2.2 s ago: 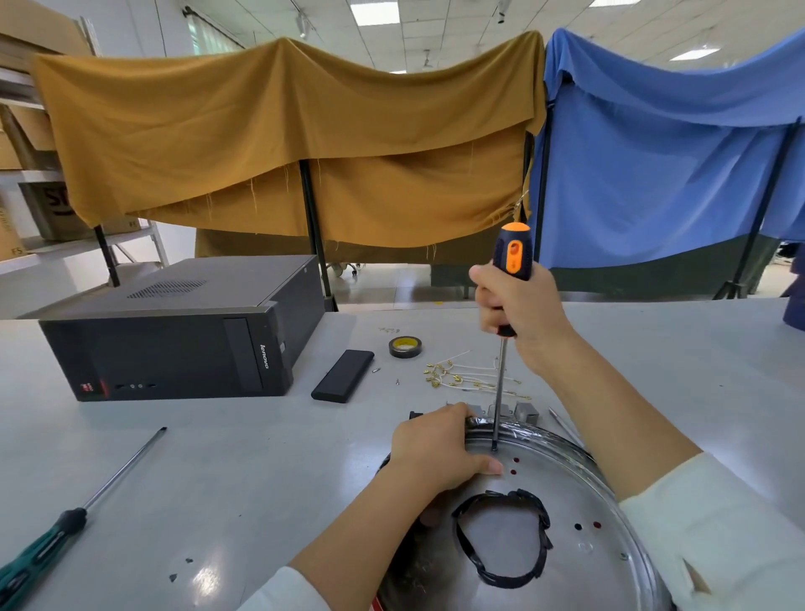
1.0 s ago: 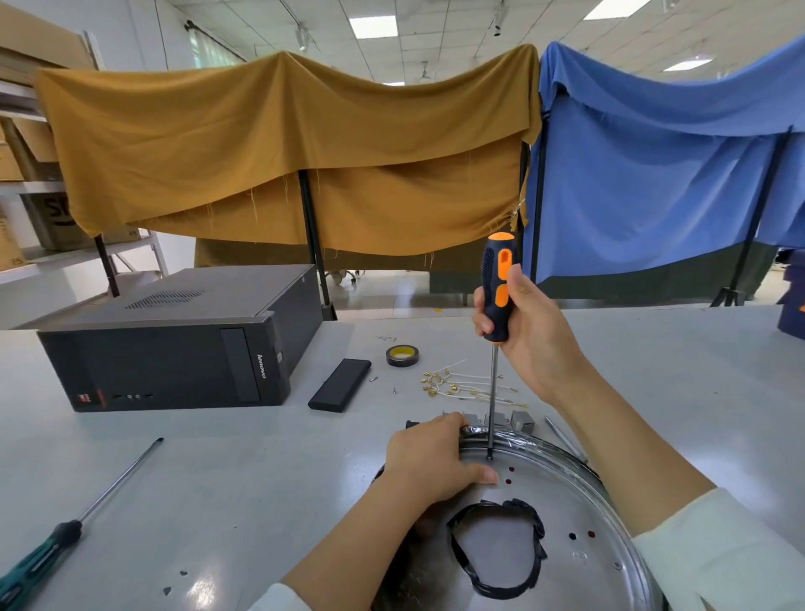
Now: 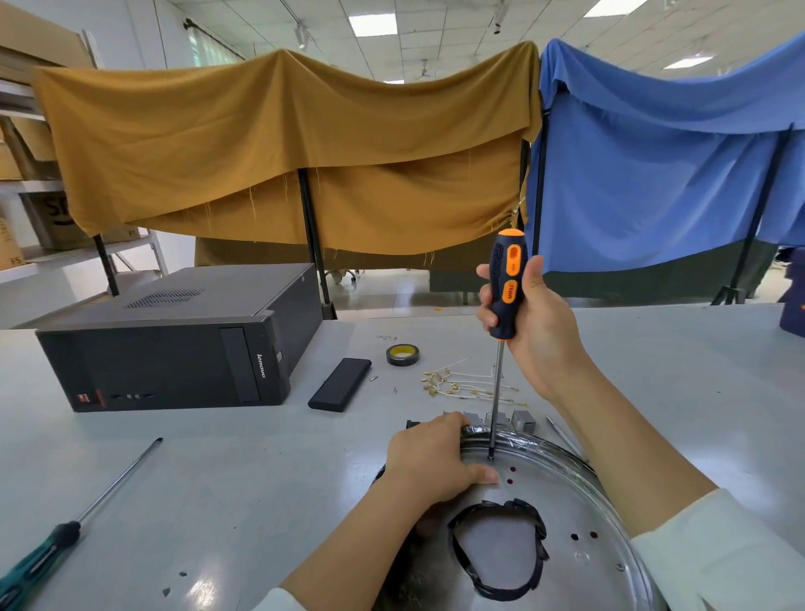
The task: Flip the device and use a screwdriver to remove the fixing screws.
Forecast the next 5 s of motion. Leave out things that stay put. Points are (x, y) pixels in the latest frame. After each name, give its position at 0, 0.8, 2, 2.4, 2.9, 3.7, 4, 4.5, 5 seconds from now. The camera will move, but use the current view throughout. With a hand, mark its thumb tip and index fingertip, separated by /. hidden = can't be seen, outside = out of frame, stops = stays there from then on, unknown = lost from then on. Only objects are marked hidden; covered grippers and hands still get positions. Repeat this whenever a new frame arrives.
orange and navy screwdriver: (503, 319) (500, 319) (498, 319) (492, 320) (495, 318) (486, 323) (479, 324) (482, 328) (490, 317)
left hand: (502, 466)/(468, 417) (502, 467)/(470, 418) (503, 467)/(472, 416) (501, 471)/(481, 441) (489, 451)/(487, 438) (495, 445)/(487, 441) (493, 444)/(484, 443) (488, 444)/(471, 424) (491, 438)/(475, 429)
right hand: (534, 256)/(480, 266) (512, 263)/(477, 269) (486, 274)/(486, 275) (478, 279)/(479, 275) (489, 276)/(479, 274) (484, 285)/(466, 283) (443, 308)/(454, 297) (449, 308)/(457, 299) (465, 289)/(480, 271)

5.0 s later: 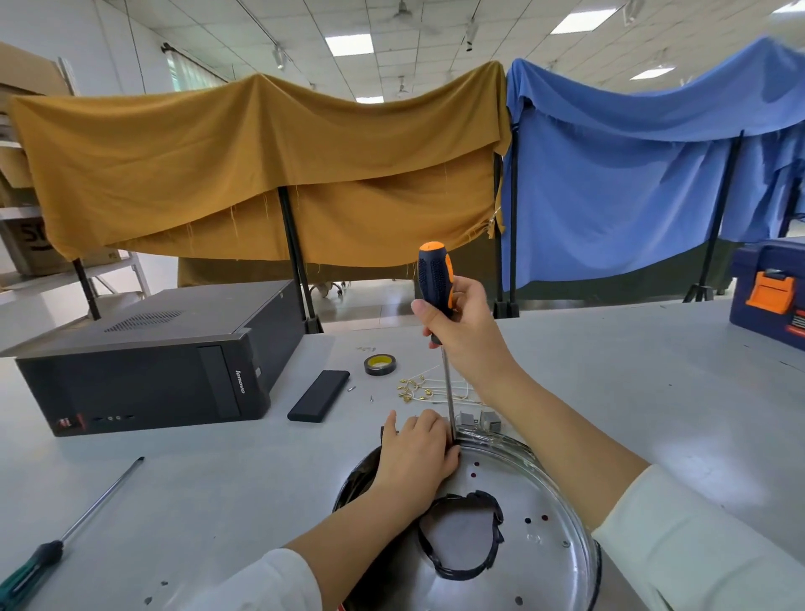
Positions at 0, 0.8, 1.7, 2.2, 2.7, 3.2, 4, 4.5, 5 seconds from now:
orange and navy screwdriver: (440, 325) (454, 313) (428, 432) (429, 434) (455, 377) (493, 422) (483, 407) (452, 332) (439, 345)
round red cooker base with metal plate: (464, 543) (467, 541) (469, 556) (467, 559) (465, 550) (445, 536) (453, 559) (447, 556) (452, 547)
small metal screw: (454, 445) (341, 393) (361, 398) (368, 400) stops
left hand: (454, 438)/(441, 431) (338, 398)/(338, 403) (361, 408)/(362, 405) (372, 403)/(360, 394) (416, 441)/(430, 425) (334, 488)/(338, 422) (366, 453)/(375, 445) (401, 447)/(409, 442) (405, 439)/(419, 433)
right hand: (416, 301)/(431, 284) (439, 297)/(428, 320) (419, 459)/(410, 430) (417, 458)/(411, 429) (430, 404)/(434, 375) (501, 447)/(476, 421) (467, 438)/(460, 406) (420, 344)/(464, 358) (411, 334)/(447, 367)

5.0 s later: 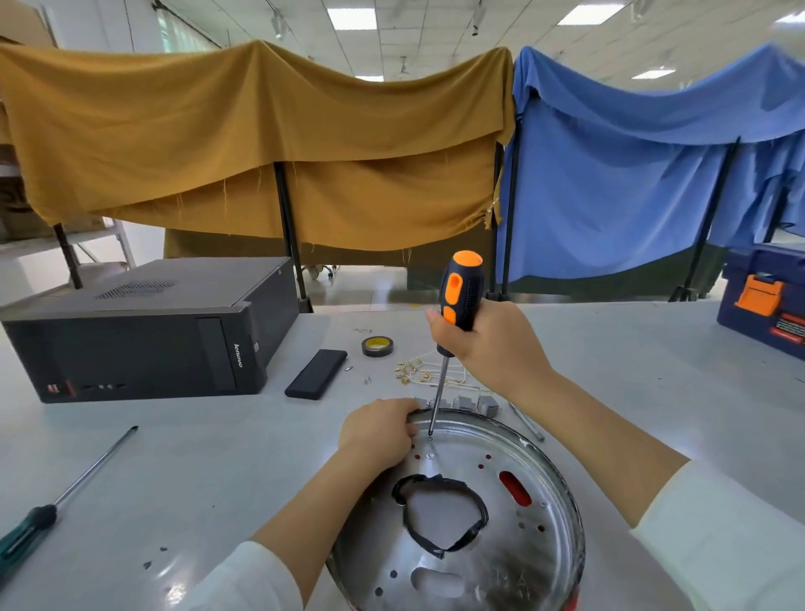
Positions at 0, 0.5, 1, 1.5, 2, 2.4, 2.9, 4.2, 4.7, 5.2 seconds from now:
orange and navy screwdriver: (453, 325) (449, 327) (446, 331) (448, 333) (445, 332) (444, 317) (432, 314) stops
right hand: (426, 313)/(459, 347) (425, 314)/(455, 345) (421, 318)/(456, 349) (423, 323)/(457, 353) (420, 321)/(453, 351) (423, 298)/(446, 332) (406, 306)/(430, 323) (409, 282)/(424, 274) (399, 284)/(417, 297) (400, 285)/(416, 294)

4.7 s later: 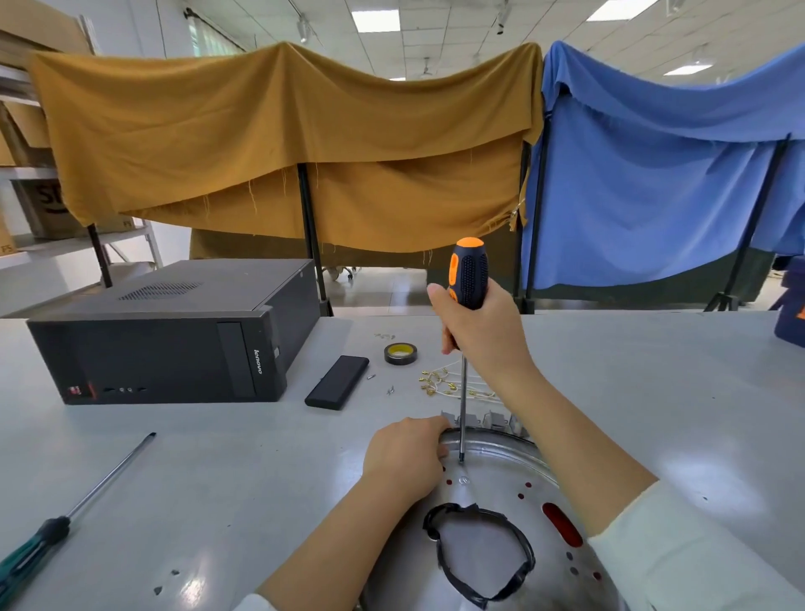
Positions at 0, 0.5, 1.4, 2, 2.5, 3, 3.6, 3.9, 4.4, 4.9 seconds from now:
orange and navy screwdriver: (467, 322) (468, 323) (462, 325) (488, 321) (473, 322) (472, 320) (459, 328) (473, 320) stops
right hand: (432, 291)/(452, 307) (434, 293)/(452, 304) (425, 303)/(448, 301) (459, 289)/(472, 290) (438, 286)/(457, 300) (442, 289)/(458, 293) (420, 296)/(442, 301) (443, 287)/(460, 284) (448, 292)/(468, 284) (431, 282)/(462, 286)

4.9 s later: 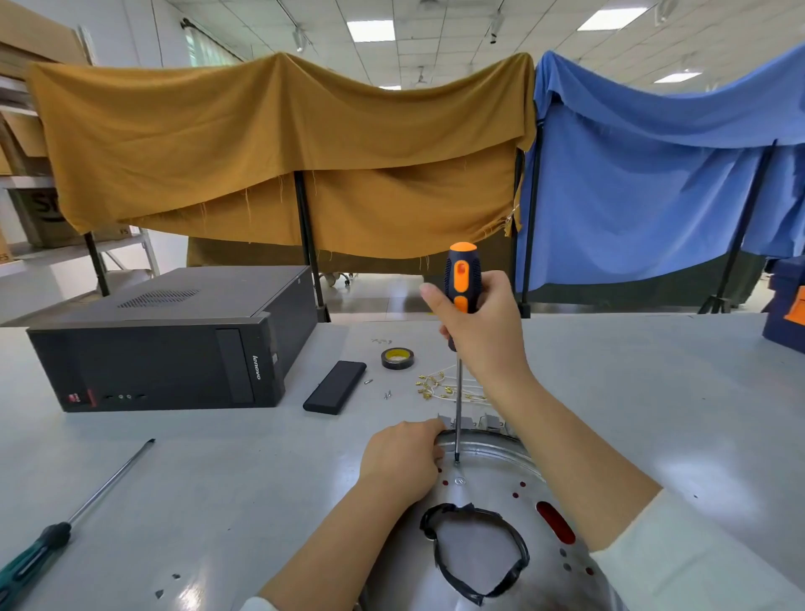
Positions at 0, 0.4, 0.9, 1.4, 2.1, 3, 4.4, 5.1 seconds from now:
orange and navy screwdriver: (462, 328) (462, 327) (445, 330) (457, 332) (457, 331) (465, 325) (450, 326) (463, 326)
right hand: (425, 288)/(456, 291) (426, 293)/(451, 297) (412, 310)/(434, 291) (450, 289)/(448, 294) (436, 307)/(463, 307) (479, 292)/(453, 294) (456, 293)/(432, 301) (445, 291)/(452, 296)

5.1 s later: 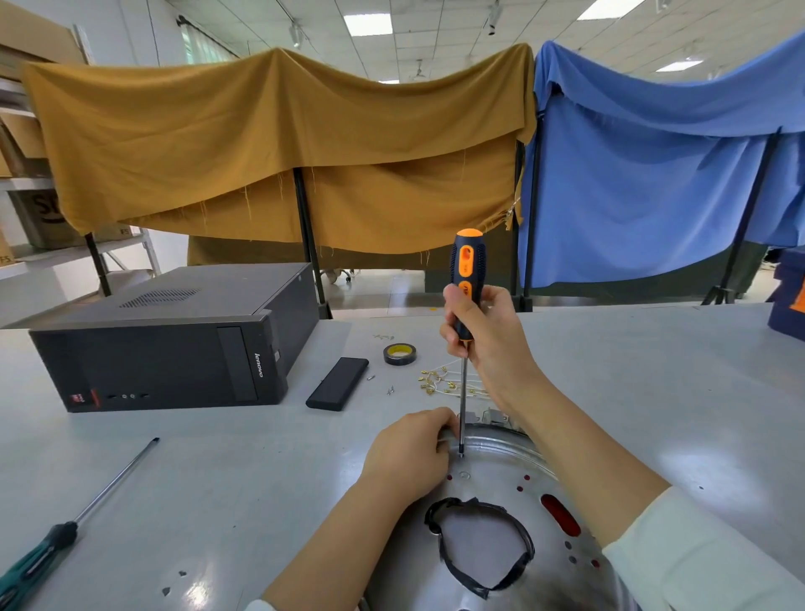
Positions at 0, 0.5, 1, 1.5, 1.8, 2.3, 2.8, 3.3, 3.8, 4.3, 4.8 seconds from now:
orange and navy screwdriver: (465, 320) (466, 320) (465, 318) (458, 315) (481, 311) (546, 274) (491, 416) (485, 433) (487, 432) (522, 412) (547, 445)
small metal screw: (462, 454) (462, 454) (462, 452) (461, 449) (464, 441) (435, 378) (405, 386) (385, 391) stops
left hand: (438, 438)/(456, 428) (467, 455)/(462, 437) (462, 448)/(460, 435) (462, 435)/(454, 429) (452, 438)/(452, 427) (425, 354)/(429, 361) (375, 402)/(371, 405) (375, 392)/(380, 392) (373, 379)/(379, 363) (432, 446)/(436, 436) (382, 474)/(387, 447)
right hand: (446, 286)/(454, 290) (451, 293)/(456, 293) (463, 290)/(449, 290) (434, 295)/(438, 297) (450, 294)/(463, 299) (515, 248)/(512, 294) (486, 430)/(475, 417) (485, 437)/(475, 427) (484, 439)/(477, 426) (512, 427)/(507, 404) (545, 458)/(531, 440)

